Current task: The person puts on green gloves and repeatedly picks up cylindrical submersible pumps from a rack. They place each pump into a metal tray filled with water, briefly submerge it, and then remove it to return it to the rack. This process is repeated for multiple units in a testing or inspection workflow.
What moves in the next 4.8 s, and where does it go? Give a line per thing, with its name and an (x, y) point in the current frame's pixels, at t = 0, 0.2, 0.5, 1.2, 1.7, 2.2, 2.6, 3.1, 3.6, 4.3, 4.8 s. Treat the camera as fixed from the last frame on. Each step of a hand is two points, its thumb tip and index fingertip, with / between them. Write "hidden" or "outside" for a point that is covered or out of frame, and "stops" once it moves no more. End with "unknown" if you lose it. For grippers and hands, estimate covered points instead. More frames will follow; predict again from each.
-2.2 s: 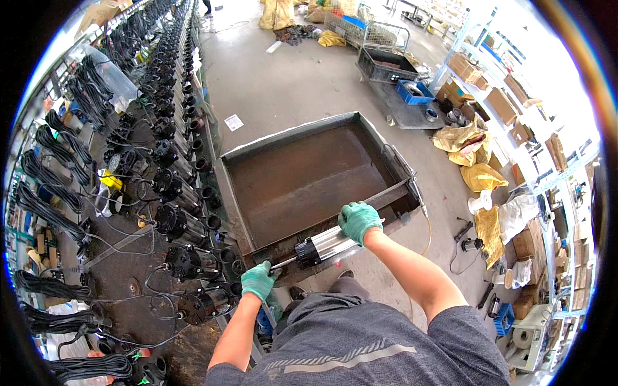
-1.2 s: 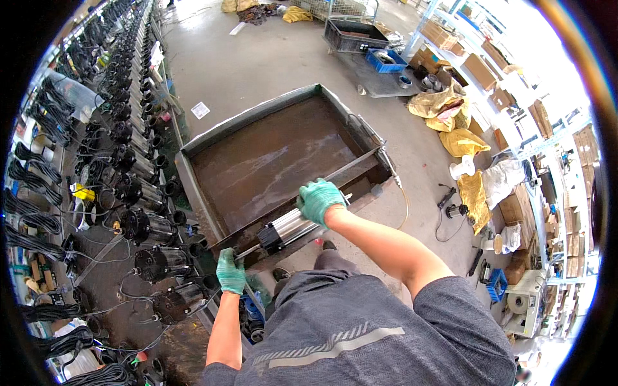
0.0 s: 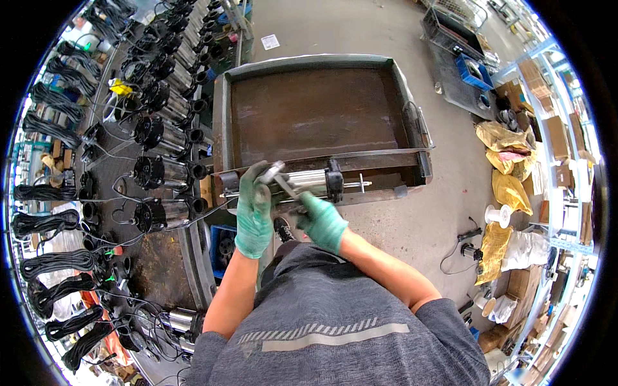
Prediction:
steel submersible pump with black end caps: (307, 181) (307, 181) (297, 187) (297, 187) (297, 188) (294, 180) (313, 181) (300, 187) (307, 185) (324, 124) (304, 145)
metal T-handle adapter tube: (232, 195) (232, 195) (234, 193) (239, 194) (242, 196) (245, 194) (248, 193) (237, 195) (245, 193) (270, 130) (258, 153)
metal air nozzle with yellow hose: (284, 184) (252, 220) (217, 225) (220, 204) (222, 203) (271, 188) (426, 180) (427, 169) (419, 167) (400, 160) (400, 160)
left hand: (264, 185)/(263, 168) (222, 188)/(230, 186) (210, 195)/(215, 200) (226, 189)/(229, 195) (227, 190)/(229, 196) (235, 155)/(245, 156) (297, 177)/(302, 168) (232, 220)/(226, 211) (226, 225)/(221, 221) (202, 167)/(196, 171) (203, 172)/(199, 175)
right hand: (296, 208)/(294, 204) (283, 226)/(280, 215) (319, 174)/(320, 166) (322, 171)/(322, 168) (318, 173)/(320, 166) (308, 197)/(306, 176) (424, 203)/(427, 200) (426, 181)/(432, 179) (336, 183)/(334, 174) (352, 116)/(356, 114) (324, 136)/(326, 133)

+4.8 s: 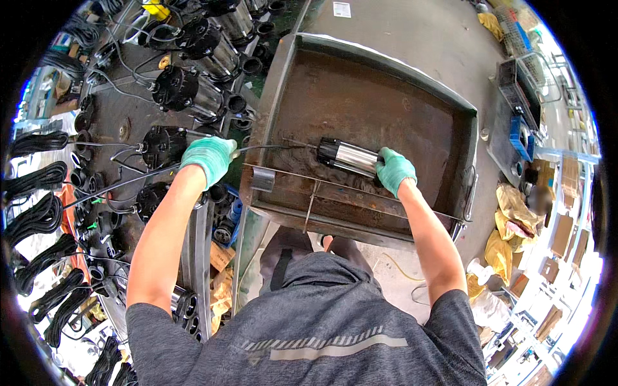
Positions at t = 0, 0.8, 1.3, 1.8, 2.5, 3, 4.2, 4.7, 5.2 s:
metal T-handle adapter tube: (299, 144) (297, 152) (299, 143) (305, 146) (315, 129) (313, 132) (312, 132) (310, 139) (310, 141)
coiled black power cable: (34, 220) (38, 224) (27, 243) (56, 280) (153, 224) (161, 227) stops
left hand: (232, 154)/(225, 155) (61, 208)/(62, 210) (39, 243)/(37, 239) (74, 313)/(68, 296) (194, 214)/(186, 213) (236, 198)/(223, 177) (217, 203)/(213, 195) (279, 153)/(269, 149) (295, 144)/(286, 148)
right hand: (380, 162)/(383, 158) (385, 164)/(386, 158) (386, 162)/(387, 158) (388, 162)/(392, 157) (388, 162)/(394, 156) (388, 163)/(393, 158) (389, 162)/(393, 158) (391, 160)/(397, 152) (387, 155)/(393, 147)

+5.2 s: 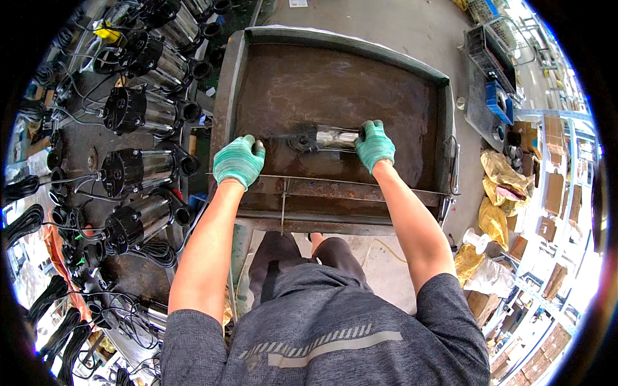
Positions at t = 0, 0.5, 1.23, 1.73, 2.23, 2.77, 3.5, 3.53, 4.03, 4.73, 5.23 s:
left hand: (259, 142)/(250, 148) (257, 144)/(248, 151) (252, 141)/(241, 147) (250, 140)/(239, 145) (248, 139)/(237, 139) (250, 138)/(240, 137) (248, 140)/(238, 143) (248, 140)/(238, 143) (250, 141)/(240, 146) (248, 142)/(239, 144) (309, 143)/(309, 132)
right hand: (360, 139)/(364, 129) (414, 155)/(417, 153) (420, 155)/(419, 164) (420, 154)/(418, 164) (496, 185)/(496, 175) (459, 165)/(447, 164) (430, 156)/(426, 165) (430, 156)/(426, 165) (429, 156)/(427, 164) (428, 156)/(425, 165) (425, 155)/(420, 162)

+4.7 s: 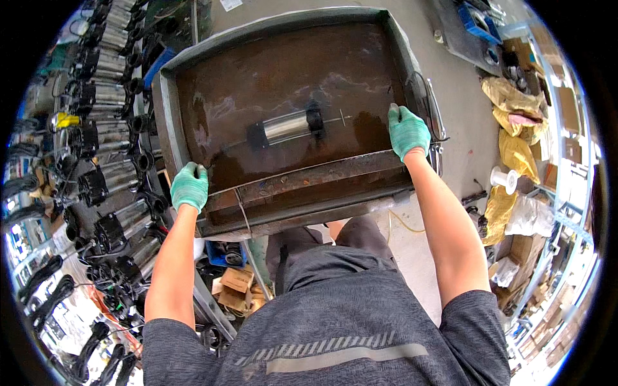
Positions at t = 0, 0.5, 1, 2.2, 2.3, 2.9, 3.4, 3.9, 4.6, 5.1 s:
steel submersible pump with black end caps: (286, 128) (286, 128) (303, 126) (289, 141) (288, 140) (289, 137) (286, 134) (271, 173) (272, 210) (274, 212)
metal T-handle adapter tube: (231, 146) hidden hidden hidden hidden hidden hidden hidden (206, 244) (214, 217)
left hand: (201, 165)/(196, 170) (254, 144)/(251, 133) (301, 109)/(301, 113) (272, 136)/(263, 138) (271, 136)/(263, 137) (271, 135)/(262, 134) (257, 133)/(244, 133) (258, 191)/(236, 203) (331, 219)/(316, 216) (200, 212)/(196, 204)
right hand: (393, 106)/(397, 117) (387, 107)/(389, 116) (384, 107)/(383, 115) (385, 106)/(385, 116) (385, 106)/(385, 116) (386, 106)/(386, 116) (384, 107)/(387, 117) (316, 172)/(312, 165) (350, 189)/(344, 193) (329, 187)/(331, 172)

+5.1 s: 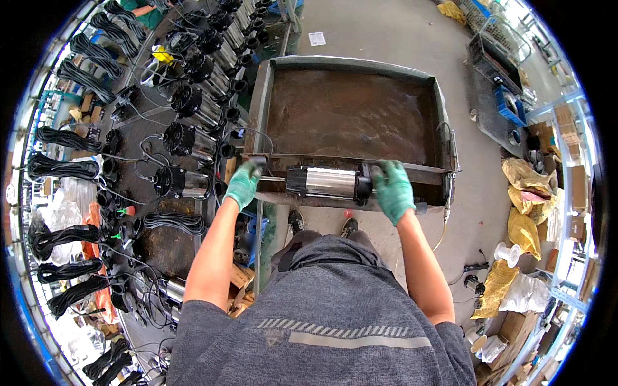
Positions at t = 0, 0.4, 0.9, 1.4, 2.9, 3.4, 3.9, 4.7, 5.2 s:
metal T-handle adapter tube: (270, 179) (282, 179) (286, 179) (288, 178) (286, 181) (267, 166) (260, 162) (251, 166) (251, 166)
left hand: (263, 168)/(261, 162) (270, 169)/(272, 174) (268, 189)/(274, 172) (274, 166)/(278, 174) (272, 172)/(275, 173) (249, 163)/(252, 162) (253, 169)/(253, 161) (305, 197)/(300, 170) (306, 196)/(300, 168)
right hand: (378, 172)/(381, 164) (354, 166)/(361, 165) (359, 165)/(365, 164) (361, 164)/(367, 165) (362, 165)/(367, 166) (360, 165)/(366, 167) (370, 158)/(371, 158) (386, 194)/(388, 196) (386, 190)/(383, 189)

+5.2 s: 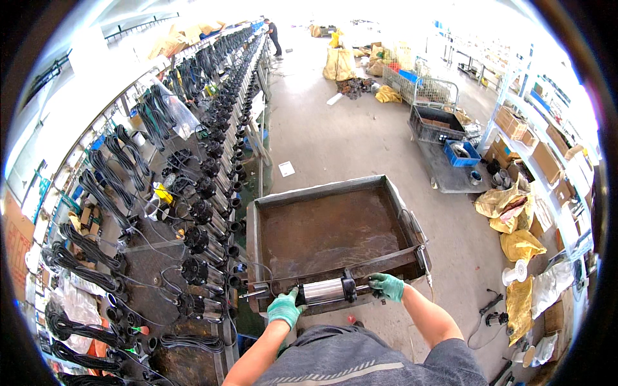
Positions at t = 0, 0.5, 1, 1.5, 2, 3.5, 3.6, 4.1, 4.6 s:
steel submersible pump with black end caps: (324, 291) (326, 291) (325, 291) (326, 291) (327, 290) (372, 273) (371, 272) (370, 273) (314, 291)
metal T-handle adapter tube: (255, 294) (255, 294) (255, 294) (255, 294) (255, 294) (255, 294) (255, 294) (255, 294) (243, 296)
left hand: (307, 308)/(296, 287) (307, 307)/(297, 287) (307, 307)/(297, 287) (306, 307)/(296, 287) (296, 299)/(283, 288) (322, 257)/(337, 263) (324, 258)/(338, 263) (318, 257)/(332, 262) (253, 287)/(258, 288)
right hand: (371, 283)/(369, 283) (373, 287)/(366, 278) (374, 290)/(378, 287) (374, 271)/(370, 280) (371, 288)/(365, 282) (394, 274)/(393, 270) (395, 274)/(393, 269) (393, 274)/(393, 269) (344, 281)/(350, 272)

